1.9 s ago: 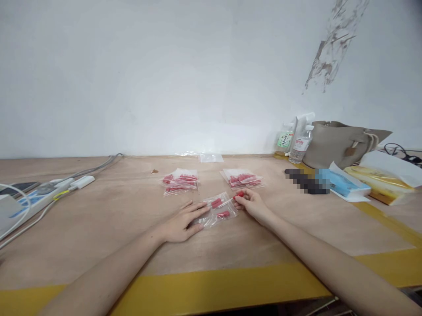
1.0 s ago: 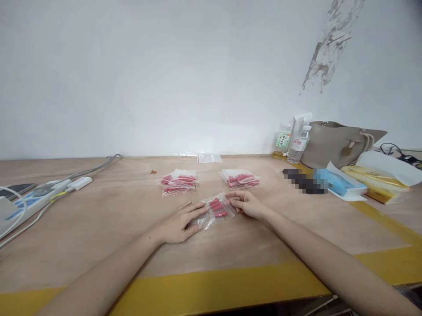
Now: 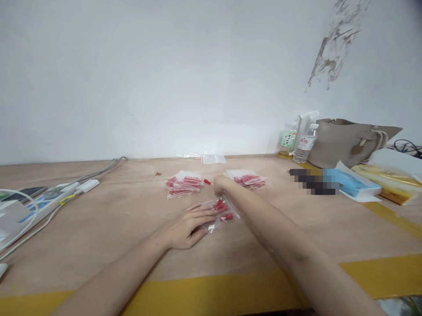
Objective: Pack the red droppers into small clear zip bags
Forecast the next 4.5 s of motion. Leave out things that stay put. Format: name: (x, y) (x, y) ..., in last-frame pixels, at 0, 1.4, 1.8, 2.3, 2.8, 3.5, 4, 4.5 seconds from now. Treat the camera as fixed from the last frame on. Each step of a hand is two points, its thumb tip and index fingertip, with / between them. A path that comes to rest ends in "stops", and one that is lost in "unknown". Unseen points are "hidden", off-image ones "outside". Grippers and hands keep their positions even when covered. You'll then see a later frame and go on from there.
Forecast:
clear zip bag of red droppers: (218, 212) (219, 213) (219, 213) (220, 214) (220, 213) (220, 215) (216, 213) (223, 205)
red dropper: (209, 183) (241, 203) (235, 206) (228, 211) hidden hidden hidden hidden
left hand: (207, 230)/(220, 219) (209, 230)/(220, 220) (209, 230)/(221, 220) (209, 231)/(222, 222) (209, 230)/(222, 222) (209, 231)/(221, 220) (206, 196)/(208, 185) (195, 190)/(195, 185)
right hand: (213, 193)/(211, 188) (237, 208)/(238, 204) (234, 211)/(231, 205) (232, 211)/(233, 209) (229, 210)/(235, 209) (234, 210)/(237, 198) (232, 228)/(222, 212) (237, 221)/(226, 209)

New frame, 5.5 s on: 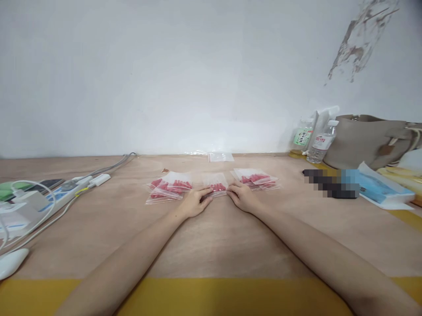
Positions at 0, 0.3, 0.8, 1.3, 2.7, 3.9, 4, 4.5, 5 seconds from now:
clear zip bag of red droppers: (215, 184) (215, 185) (217, 183) (216, 183) (215, 183) (203, 181) stops
clear zip bag of red droppers: hidden hidden (246, 176) (246, 176) (245, 176) (225, 180) stops
left hand: (213, 198)/(215, 189) (212, 195)/(215, 188) (207, 193)/(208, 193) (208, 193)/(208, 195) (206, 192)/(204, 195) (216, 198)/(216, 185) (219, 195)/(221, 187) (220, 189)/(222, 190) (220, 189)/(221, 191)
right hand: (230, 192)/(226, 194) (230, 192)/(225, 191) (232, 189)/(230, 190) (224, 192)/(222, 192) (231, 192)/(237, 188) (231, 190)/(226, 184) (234, 188)/(231, 187) (231, 189)/(232, 188) (226, 188)/(226, 191)

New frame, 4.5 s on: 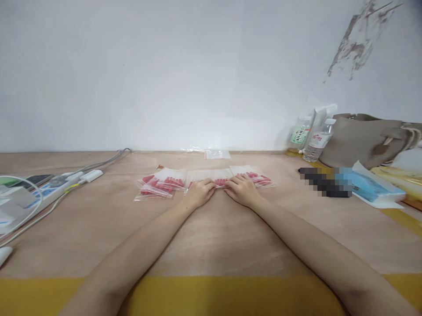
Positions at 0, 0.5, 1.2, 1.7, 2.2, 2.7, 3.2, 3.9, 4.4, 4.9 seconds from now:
clear zip bag of red droppers: (220, 178) (219, 178) (218, 178) (199, 181) hidden hidden hidden hidden hidden hidden
clear zip bag of red droppers: (242, 172) (242, 172) (242, 172) (229, 175) (219, 178) (214, 181) (207, 180) (196, 179) stops
clear zip bag of red droppers: hidden hidden hidden hidden (242, 173) (242, 173) (238, 176) (223, 186) stops
left hand: (215, 187)/(216, 187) (214, 187)/(215, 189) (209, 186)/(210, 188) (209, 193)/(201, 172) (211, 188)/(208, 169) (207, 186)/(214, 180) (199, 189)/(204, 182) (207, 197)/(211, 187) (219, 200)/(220, 197) (215, 197)/(216, 198)
right hand: (226, 187)/(226, 186) (220, 186)/(221, 188) (229, 184)/(230, 187) (241, 176)/(243, 179) (233, 186)/(233, 188) (229, 190)/(226, 192) (240, 182)/(239, 180) (218, 204)/(213, 193) (235, 197)/(232, 198) (241, 195)/(240, 198)

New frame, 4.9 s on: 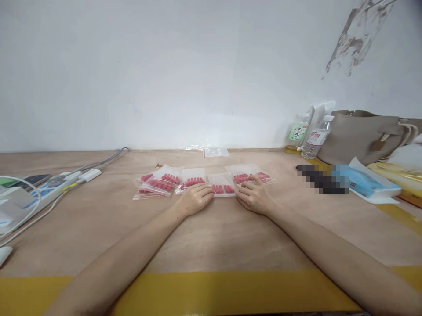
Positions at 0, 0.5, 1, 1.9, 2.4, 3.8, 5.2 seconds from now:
clear zip bag of red droppers: (239, 173) (239, 173) (239, 173) (236, 172) (221, 178) (220, 179) hidden
clear zip bag of red droppers: hidden hidden hidden hidden (254, 173) (254, 173) (240, 160)
left hand: (213, 195)/(214, 196) (213, 196)/(213, 197) (210, 195)/(210, 198) (221, 187)/(222, 182) (217, 185)/(219, 185) (211, 187)/(212, 190) (249, 192)/(246, 179)
right hand: (239, 193)/(238, 196) (219, 194)/(220, 198) (233, 192)/(232, 196) (237, 167)/(233, 168) (232, 189)/(227, 180) (240, 184)/(239, 187) (251, 166)/(243, 157)

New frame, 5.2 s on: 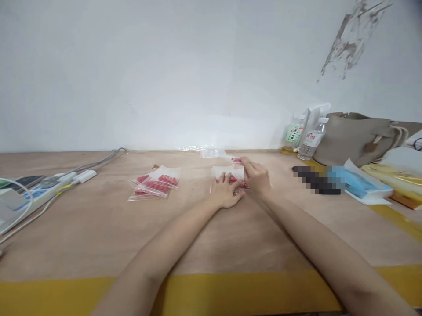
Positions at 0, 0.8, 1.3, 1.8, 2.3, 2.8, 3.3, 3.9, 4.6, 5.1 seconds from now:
clear zip bag of red droppers: (236, 162) (205, 179) (205, 180) (205, 179) (206, 179) (208, 179) (208, 179) hidden hidden hidden
clear zip bag of red droppers: (169, 176) (169, 176) (169, 176) (169, 176) (169, 176) (169, 176) (169, 176) (168, 176) (198, 181) (203, 181)
left hand: (245, 193)/(243, 180) (199, 189)/(201, 189) (195, 190)/(197, 192) (207, 190)/(209, 190) (207, 190)/(208, 191) (200, 188)/(201, 189) (197, 187)/(197, 191) (180, 183)/(176, 179) (203, 194)/(207, 182) (200, 190)/(207, 185)
right hand: (247, 168)/(239, 158) (218, 186)/(215, 186) (223, 185)/(221, 188) (210, 189)/(213, 188) (212, 188)/(212, 190) (220, 184)/(220, 186) (220, 184)/(218, 183) (254, 178)/(251, 181) (229, 186)/(227, 182) (218, 189)/(217, 191)

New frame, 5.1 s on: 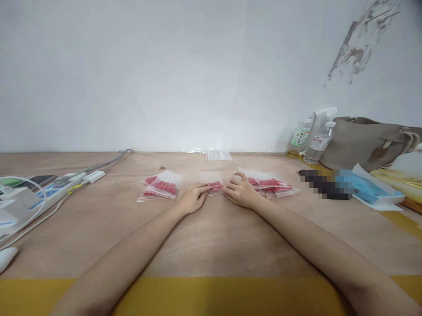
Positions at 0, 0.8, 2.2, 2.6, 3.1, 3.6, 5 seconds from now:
left hand: (208, 192)/(215, 187) (203, 194)/(212, 188) (212, 192)/(215, 187) (217, 194)/(219, 194) (216, 193)/(217, 194) (205, 191)/(206, 192) (197, 195)/(195, 181)
right hand: (226, 191)/(225, 193) (229, 195)/(223, 190) (226, 190)/(228, 192) (222, 193)/(222, 193) (222, 192)/(223, 194) (234, 188)/(235, 191) (231, 195)/(229, 192)

